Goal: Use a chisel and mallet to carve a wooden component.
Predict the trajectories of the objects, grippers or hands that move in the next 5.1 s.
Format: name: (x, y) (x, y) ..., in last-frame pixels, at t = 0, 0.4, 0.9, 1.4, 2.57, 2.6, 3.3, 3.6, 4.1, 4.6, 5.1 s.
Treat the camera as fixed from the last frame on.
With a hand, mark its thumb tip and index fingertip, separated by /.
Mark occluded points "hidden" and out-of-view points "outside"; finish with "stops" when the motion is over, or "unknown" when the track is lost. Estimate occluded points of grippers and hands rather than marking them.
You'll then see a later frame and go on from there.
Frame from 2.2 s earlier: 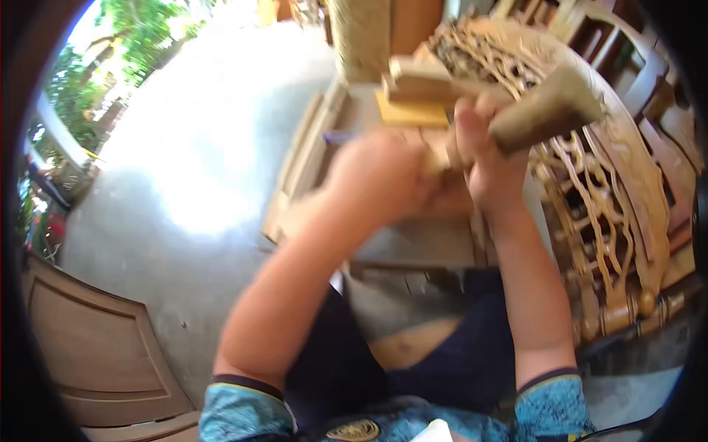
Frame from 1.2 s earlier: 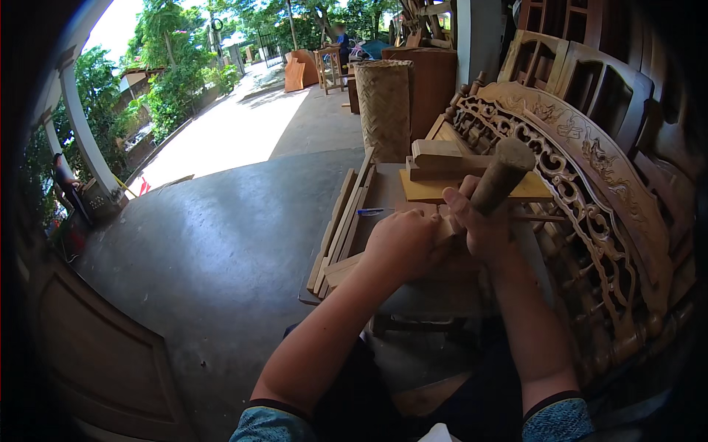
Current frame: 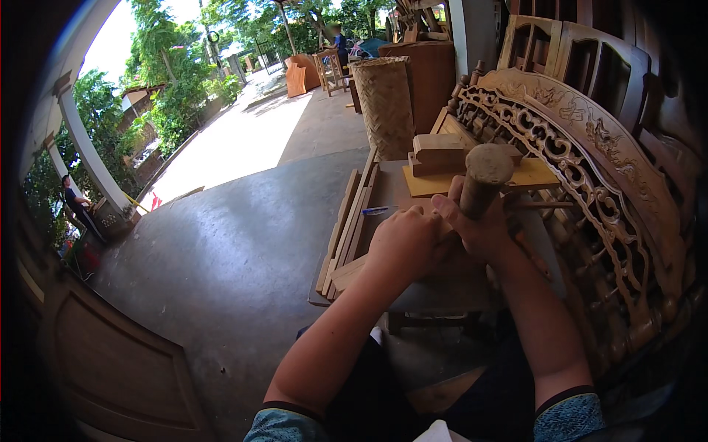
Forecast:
chisel with thick wooden handle: (477, 201) (479, 190) (492, 175) (487, 182) (494, 184) (494, 184) (478, 200) (478, 199) (474, 206) (477, 206) (495, 188)
pale wooden workpiece: (407, 245) (406, 247) (410, 244) (408, 244) (407, 245) (406, 244) (405, 245) (405, 245) (406, 245) (408, 248) (420, 239)
right hand: (436, 200)/(455, 213) (442, 192)/(461, 203) (456, 177)/(465, 192) (446, 186)/(457, 200) (454, 180)/(479, 201) (453, 181)/(478, 202) (435, 198)/(458, 214) (434, 202)/(457, 216) (429, 207)/(453, 218) (437, 204)/(458, 217) (468, 186)/(475, 193)

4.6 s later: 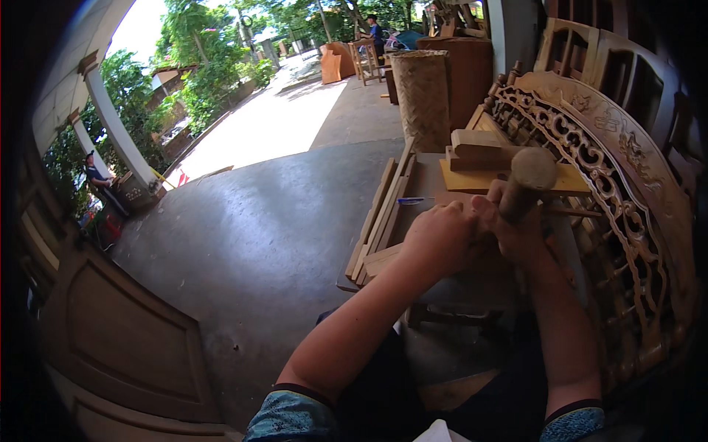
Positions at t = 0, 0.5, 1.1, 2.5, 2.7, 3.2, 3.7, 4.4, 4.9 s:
chisel with thick wooden handle: (513, 206) (530, 190) (524, 200) (530, 192) (531, 192) (530, 192) (535, 183) (522, 190) (523, 196)
pale wooden workpiece: (440, 241) (451, 234) (449, 240) (451, 232) (453, 232) (452, 232) (450, 234) (441, 240) (443, 240)
right hand: (475, 200)/(494, 214) (504, 185)/(510, 193) (486, 198)/(503, 212) (497, 187)/(511, 203) (498, 188)/(512, 204) (496, 192)/(508, 199) (502, 180)/(511, 196) (485, 187)/(504, 208) (483, 193)/(501, 210)

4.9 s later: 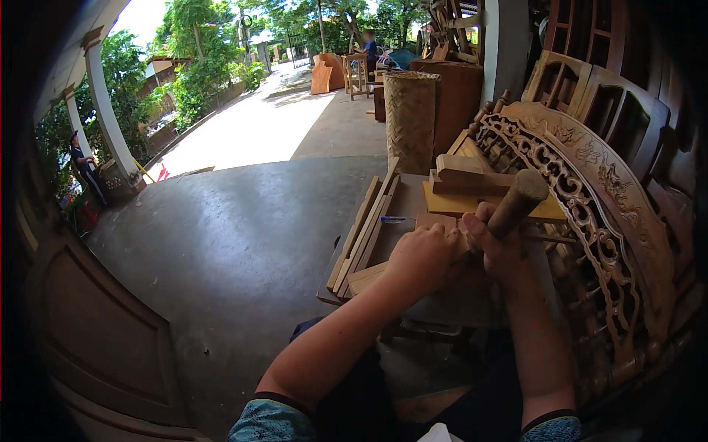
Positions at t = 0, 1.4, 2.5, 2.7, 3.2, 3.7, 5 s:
left hand: (457, 265)/(449, 235) (480, 374)/(485, 367) (487, 312)/(471, 329) (446, 236)/(443, 238) (459, 253)/(446, 235) (456, 263)/(447, 241) (454, 265)/(434, 248)
right hand: (465, 216)/(481, 233) (464, 216)/(482, 234) (458, 219)/(472, 233) (456, 219)/(471, 231) (456, 223)/(470, 230) (460, 227)/(473, 236) (470, 195)/(473, 220)

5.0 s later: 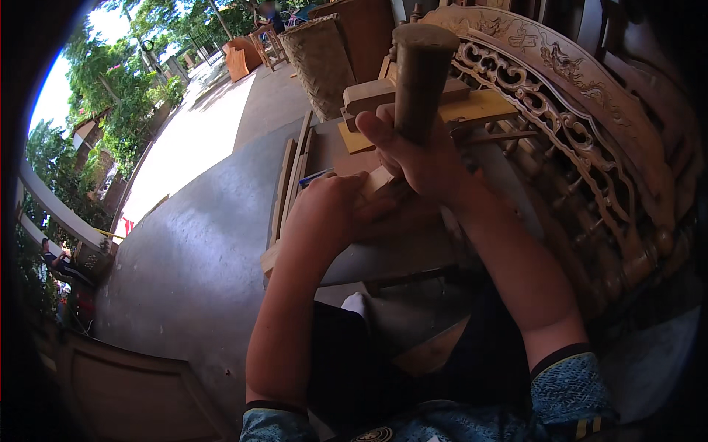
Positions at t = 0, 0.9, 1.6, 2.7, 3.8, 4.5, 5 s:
chisel with thick wooden handle: (414, 122) (433, 114) (455, 104) (446, 128) (421, 117) (414, 114) (433, 97)
pale wooden workpiece: (352, 201) (355, 203) (367, 191) (358, 196) stops
left hand: (388, 206)/(361, 193) (397, 208)/(370, 186) (382, 189)/(378, 180) (385, 195)/(373, 179) (390, 199)/(367, 175) (388, 193)/(365, 175) (395, 195)/(371, 165)
right hand: (358, 123)/(381, 149) (398, 110)/(418, 136) (426, 98)/(440, 115) (403, 124)/(423, 135) (380, 108)/(404, 127) (375, 99)/(389, 116) (392, 93)/(418, 112)

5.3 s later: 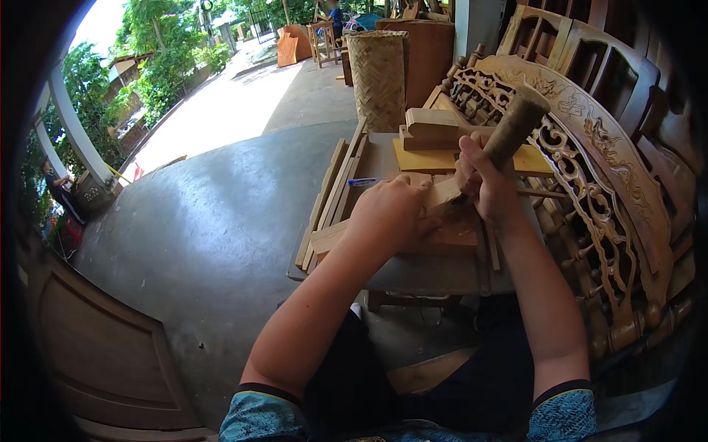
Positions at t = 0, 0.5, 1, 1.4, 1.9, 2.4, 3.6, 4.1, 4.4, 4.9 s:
chisel with thick wooden handle: (498, 150) (505, 163) (513, 172) (498, 157) (511, 153) (513, 168) (503, 144) (501, 156) (494, 166) (504, 160)
pale wooden workpiece: (398, 212) (402, 220) (397, 223) (402, 221) (401, 218) (406, 216) (411, 202) stops
left hand: (438, 223)/(425, 186) (434, 235)/(427, 196) (434, 236)/(426, 197) (435, 232)/(423, 200) (433, 231)/(422, 196) (436, 229)/(424, 197) (432, 207)/(421, 189) stops
right hand: (462, 141)/(476, 163) (478, 142)/(492, 135) (488, 128)/(507, 142) (484, 110)/(498, 127) (513, 97)/(518, 104) (516, 126)/(522, 138) (500, 115)/(505, 136) (494, 134)/(499, 142) (469, 154)/(477, 149) (487, 141)/(494, 140)

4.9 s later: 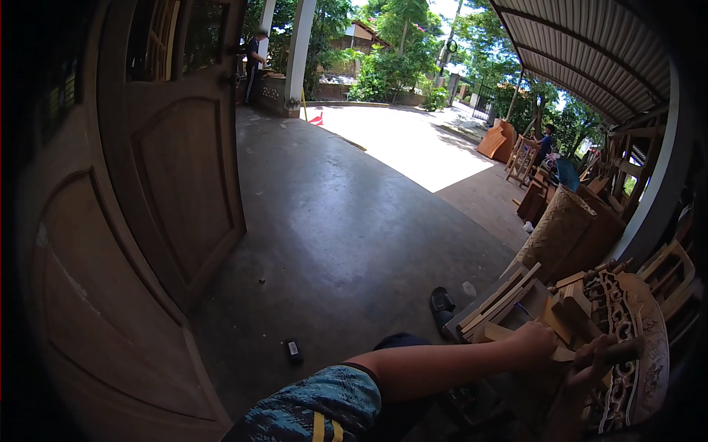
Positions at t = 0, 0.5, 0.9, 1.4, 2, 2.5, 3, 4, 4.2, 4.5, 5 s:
chisel with thick wooden handle: (600, 356) (603, 352) (604, 360) (600, 361) (575, 363) (580, 343) (577, 353) (567, 358) (571, 360) (574, 360) (563, 358)
left hand: (540, 356)/(541, 345) (537, 363)/(539, 354) (539, 363)/(539, 354) (537, 361)/(538, 350) (539, 365)/(548, 336) (538, 365)/(544, 334) (540, 366)/(545, 337) (542, 363)/(544, 337) (540, 364)/(542, 336) (541, 363)/(547, 335) (540, 364)/(550, 332)
right hand: (601, 338)/(603, 340) (607, 331)/(601, 344) (599, 353)/(607, 336) (599, 340)/(601, 345) (602, 326)/(594, 337) (595, 315)/(589, 318) (612, 319)/(609, 332) (615, 345)/(610, 351) (610, 351)/(604, 360) (619, 345)/(610, 359) (608, 352)/(601, 365)

